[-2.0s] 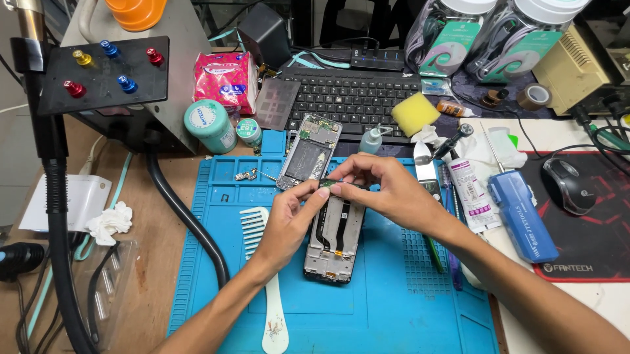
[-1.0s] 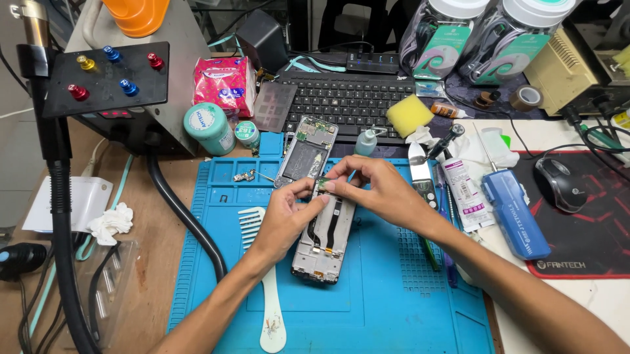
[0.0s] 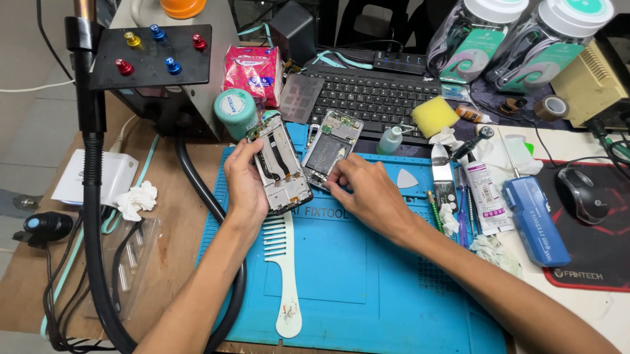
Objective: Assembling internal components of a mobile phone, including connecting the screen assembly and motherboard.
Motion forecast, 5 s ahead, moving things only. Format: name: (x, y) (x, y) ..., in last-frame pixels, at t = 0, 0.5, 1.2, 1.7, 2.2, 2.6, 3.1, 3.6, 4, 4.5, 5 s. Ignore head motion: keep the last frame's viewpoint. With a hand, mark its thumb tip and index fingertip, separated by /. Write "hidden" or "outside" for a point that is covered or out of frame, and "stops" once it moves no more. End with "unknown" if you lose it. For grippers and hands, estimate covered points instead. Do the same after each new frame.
phone screen assembly with black flex cables: (279, 164) (281, 166) (280, 169) (297, 176) (312, 177) (312, 179) (314, 182) (313, 183) (316, 186) (324, 201) (327, 206)
grey phone frame with green motherboard: (330, 148) (331, 150) (331, 150) (345, 168) (349, 167) stops
left hand: (262, 142)/(260, 139) (264, 143)/(262, 141) (266, 144)/(261, 142) (286, 148)/(284, 147) (305, 157)/(303, 144) (305, 158)/(303, 145) (307, 160)/(307, 147) (307, 161)/(306, 147) (311, 165)/(310, 151) (323, 179)/(325, 160) (328, 184)/(332, 163)
right hand: (330, 186)/(333, 185) (353, 208)/(358, 209) (330, 198)/(331, 189) (381, 203)/(375, 196) (366, 174)/(359, 169) (368, 195)/(364, 194) (367, 198)/(365, 195) (380, 207)/(381, 203) (413, 199)/(408, 198) (488, 156)/(483, 154) (493, 199)/(490, 199)

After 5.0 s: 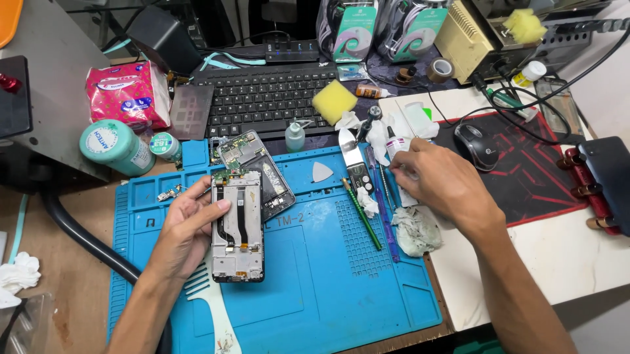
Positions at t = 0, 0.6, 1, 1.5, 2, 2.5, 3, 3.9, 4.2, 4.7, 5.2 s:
phone screen assembly with black flex cables: (237, 226) (233, 221) (221, 209) stops
dark metal tweezers: (387, 187) (383, 192) (366, 184) (319, 208) (319, 199) (328, 185) (344, 174) (312, 200) (311, 201) (335, 189) (333, 192)
left hand: (230, 204)/(234, 178) (225, 199)/(226, 175) (204, 187)/(204, 170) (208, 189)/(208, 168) stops
right hand: (399, 172)/(399, 173) (385, 177)/(401, 181) (366, 200)/(377, 196) (307, 213)/(318, 205) (308, 201)/(317, 196) (321, 185)/(325, 183) (335, 176)/(336, 171) (303, 206)/(304, 200) (302, 207)/(303, 202) (328, 193)/(330, 189) (323, 196)/(326, 193)

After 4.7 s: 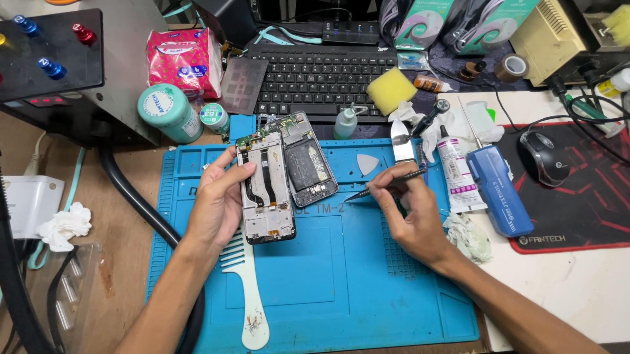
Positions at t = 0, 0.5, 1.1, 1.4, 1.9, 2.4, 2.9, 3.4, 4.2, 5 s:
dark metal tweezers: (386, 184) (384, 187) (357, 199) (362, 199) (363, 200) (368, 198) (365, 195) (392, 186) (380, 189) (391, 184)
right hand: (376, 187)/(378, 184) (371, 189)/(375, 187) (346, 201)/(348, 200) (349, 200)/(350, 200) (349, 201)/(351, 201) (352, 199)/(356, 199) (352, 199)/(354, 197) (377, 191)/(384, 188) (366, 194)/(368, 190) (379, 192)/(382, 187)

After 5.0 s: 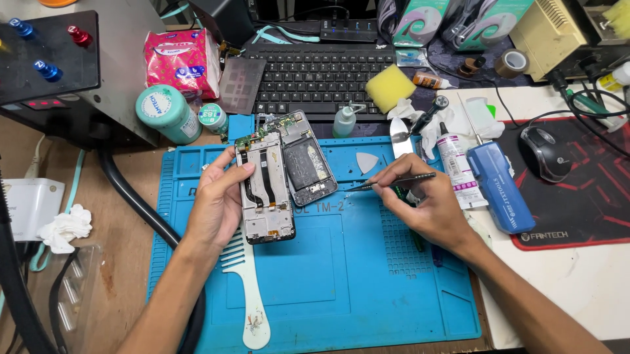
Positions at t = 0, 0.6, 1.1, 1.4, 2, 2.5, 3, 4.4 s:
phone screen assembly with black flex cables: (265, 188) (268, 187) (320, 215) (351, 231) (351, 233) (275, 203) (273, 200) (271, 199)
dark metal tweezers: (391, 182) (414, 170) (443, 181) (456, 206) (445, 201) stops
left hand: (253, 166)/(252, 145) (257, 167)/(257, 145) (321, 181)/(322, 171) (359, 178)/(356, 185) (357, 179)/(352, 193) (261, 153)/(259, 164) (256, 153)/(256, 162) (255, 152)/(257, 159)
right hand: (379, 190)/(381, 184) (395, 175)/(396, 157) (432, 178)/(437, 172) (439, 181)/(456, 196) (435, 150)/(439, 149) (355, 197)/(349, 188) (323, 190)/(319, 188) (321, 190)/(317, 187)

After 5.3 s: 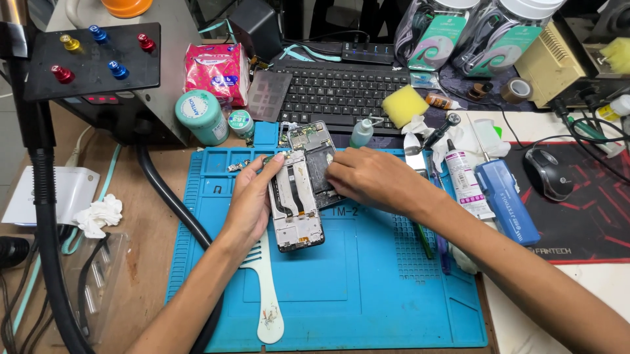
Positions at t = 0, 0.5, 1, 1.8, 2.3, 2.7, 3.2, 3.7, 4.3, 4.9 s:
right hand: (337, 181)/(333, 176) (342, 194)/(333, 194) (330, 187)/(329, 182) (349, 186)/(345, 182) (349, 200)/(345, 186) (345, 203)/(343, 186) (345, 199)/(342, 183) (350, 201)/(346, 181) stops

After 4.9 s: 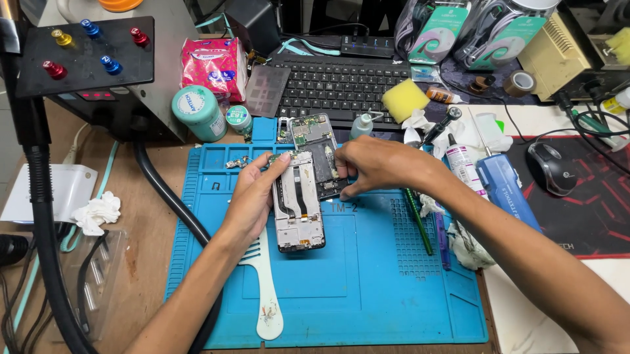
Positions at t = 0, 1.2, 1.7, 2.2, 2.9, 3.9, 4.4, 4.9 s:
phone screen assembly with black flex cables: (297, 201) (305, 202) (342, 202) (371, 225) (377, 232) (368, 242) (368, 238) (346, 210)
grey phone frame with green motherboard: (319, 157) (337, 148) stops
small black speaker cover: (333, 188) (389, 235) (403, 240) (451, 159) (406, 185) (399, 193) (395, 191) (362, 167)
left hand: (289, 155)/(291, 161) (301, 155)/(298, 161) (335, 156)/(336, 164) (365, 183)/(368, 182) (384, 188)/(393, 188) (376, 191)/(376, 199) (373, 193)/(371, 196) (343, 166)/(343, 170)
right hand: (347, 199)/(347, 180) (398, 235)/(399, 235) (393, 247)/(383, 234) (437, 178)/(442, 153) (399, 201)/(396, 182) (398, 204)/(398, 216) (400, 199)/(403, 212) (431, 130)/(427, 122)

